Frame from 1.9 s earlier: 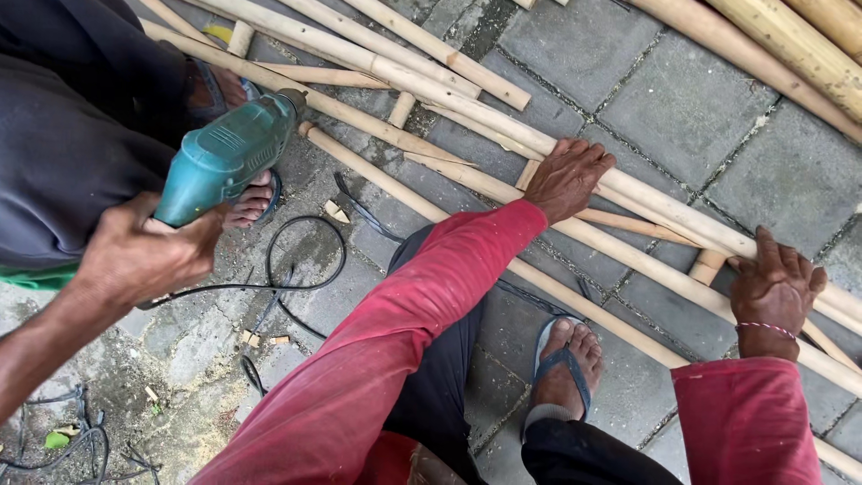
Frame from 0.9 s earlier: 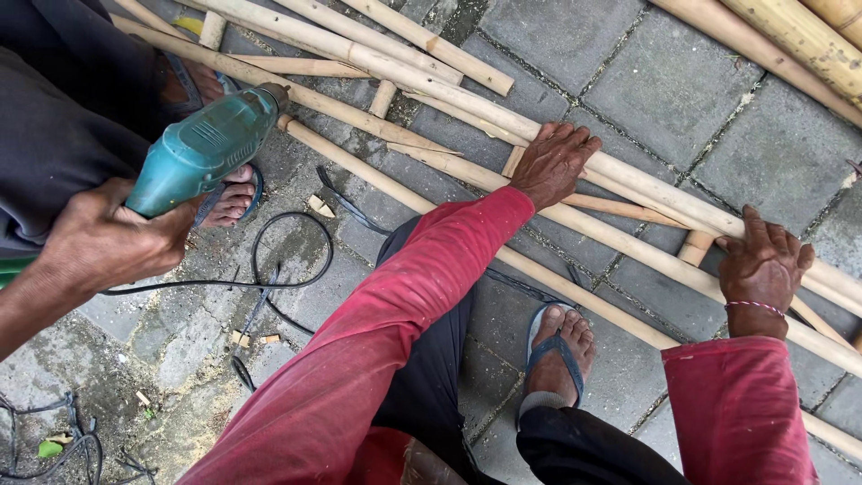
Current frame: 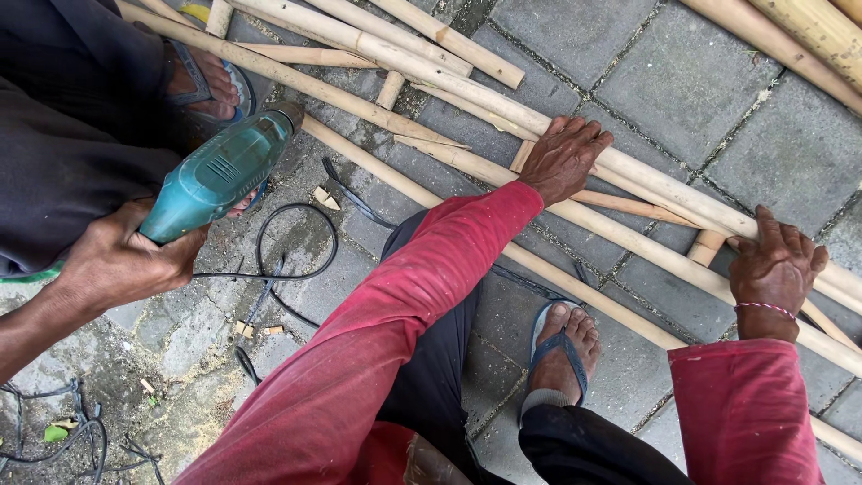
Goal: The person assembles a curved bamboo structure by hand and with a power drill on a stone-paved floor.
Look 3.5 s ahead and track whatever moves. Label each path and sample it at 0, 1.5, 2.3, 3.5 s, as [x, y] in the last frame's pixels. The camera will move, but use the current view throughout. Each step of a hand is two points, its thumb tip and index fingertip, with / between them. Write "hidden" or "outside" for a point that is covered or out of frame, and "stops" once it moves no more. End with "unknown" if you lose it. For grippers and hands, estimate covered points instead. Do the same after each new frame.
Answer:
long pale bamboo pole: [545, 127] [550, 125] [589, 140] [598, 144]
left hand: [593, 154]/[613, 146] [600, 179]/[630, 140] [458, 126]/[466, 123] [512, 129]/[533, 92]

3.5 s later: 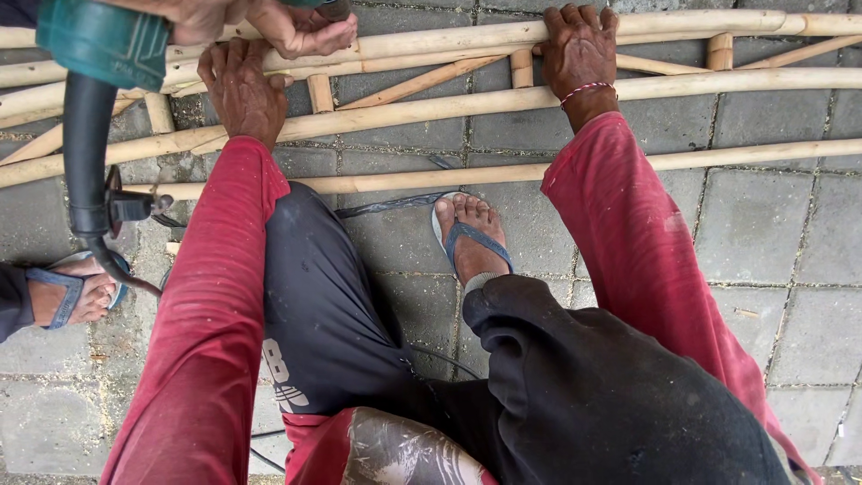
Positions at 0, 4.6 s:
long pale bamboo pole: [361, 47] [325, 51]

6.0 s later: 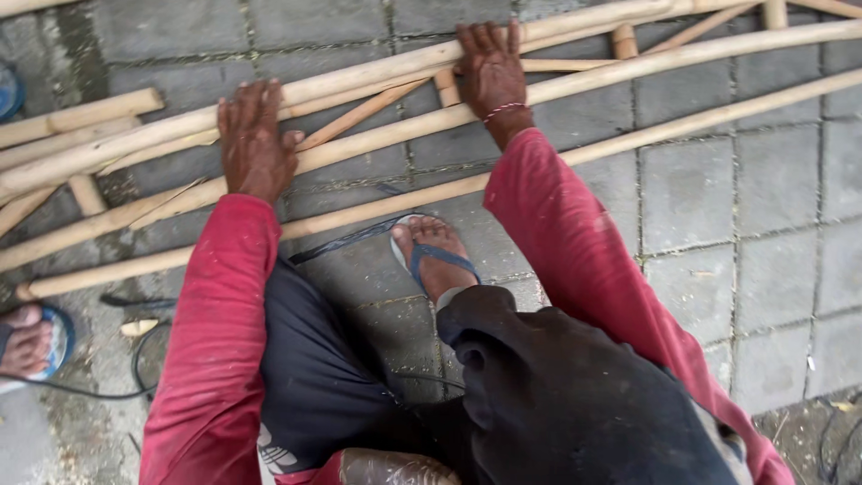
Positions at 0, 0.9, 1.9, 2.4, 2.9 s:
long pale bamboo pole: [303, 92] [251, 108] [410, 69] [361, 83] [363, 79]
left hand: [299, 140]/[278, 88] [340, 176]/[323, 140] [330, 116]/[341, 124] [357, 100]/[350, 76] [357, 98]/[349, 77]
right hand: [448, 67]/[450, 17] [449, 67]/[448, 22] [463, 71]/[461, 16] [530, 65]/[518, 33] [528, 60]/[528, 49]

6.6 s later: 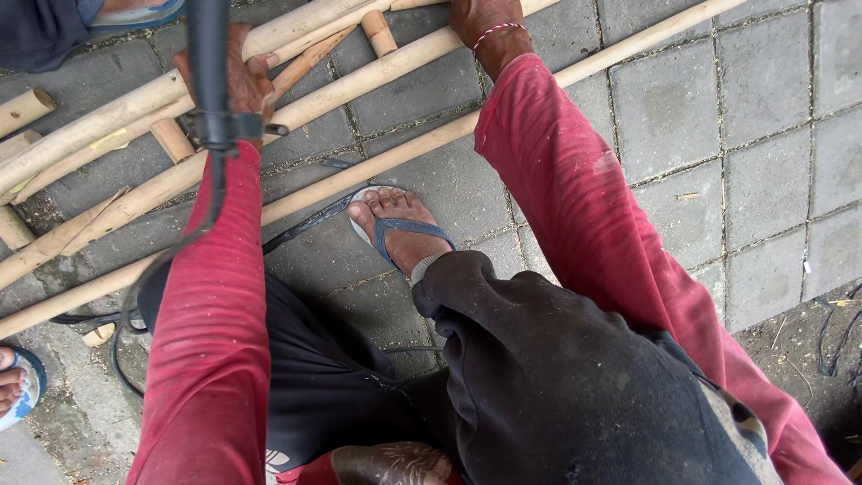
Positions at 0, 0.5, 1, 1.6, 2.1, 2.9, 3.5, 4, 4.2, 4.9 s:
long pale bamboo pole: [269, 38] [265, 34] [280, 34] [229, 57] [229, 57] [229, 57] [342, 14] [334, 20] stops
left hand: [179, 47]/[254, 27] [266, 55]/[254, 31] [260, 67]/[253, 41] [325, 101]/[315, 55] [27, 219]/[67, 146] [344, 40]/outside outside outside outside outside

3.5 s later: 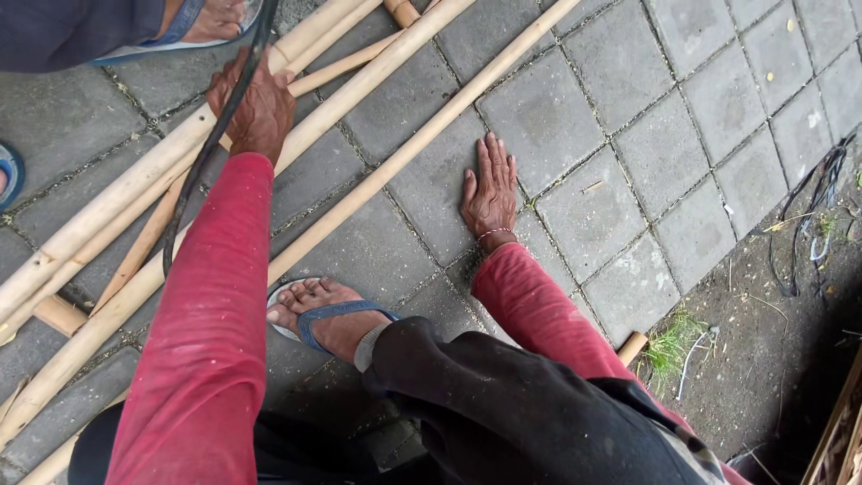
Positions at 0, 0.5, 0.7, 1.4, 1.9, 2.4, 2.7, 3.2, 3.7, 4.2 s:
long pale bamboo pole: [168, 155] [166, 160] [163, 161] [163, 160] [163, 160] [162, 160] [162, 163] [163, 163] [150, 168] [104, 205]
left hand: [287, 66]/[271, 37] [288, 68]/[267, 33] [287, 67]/[263, 47] [284, 70]/[271, 59] [275, 74]/[269, 39] [285, 73]/[273, 48] [288, 80]/[270, 58] [290, 69]/[272, 68] [284, 76]/[267, 35] [185, 161]/[162, 122]

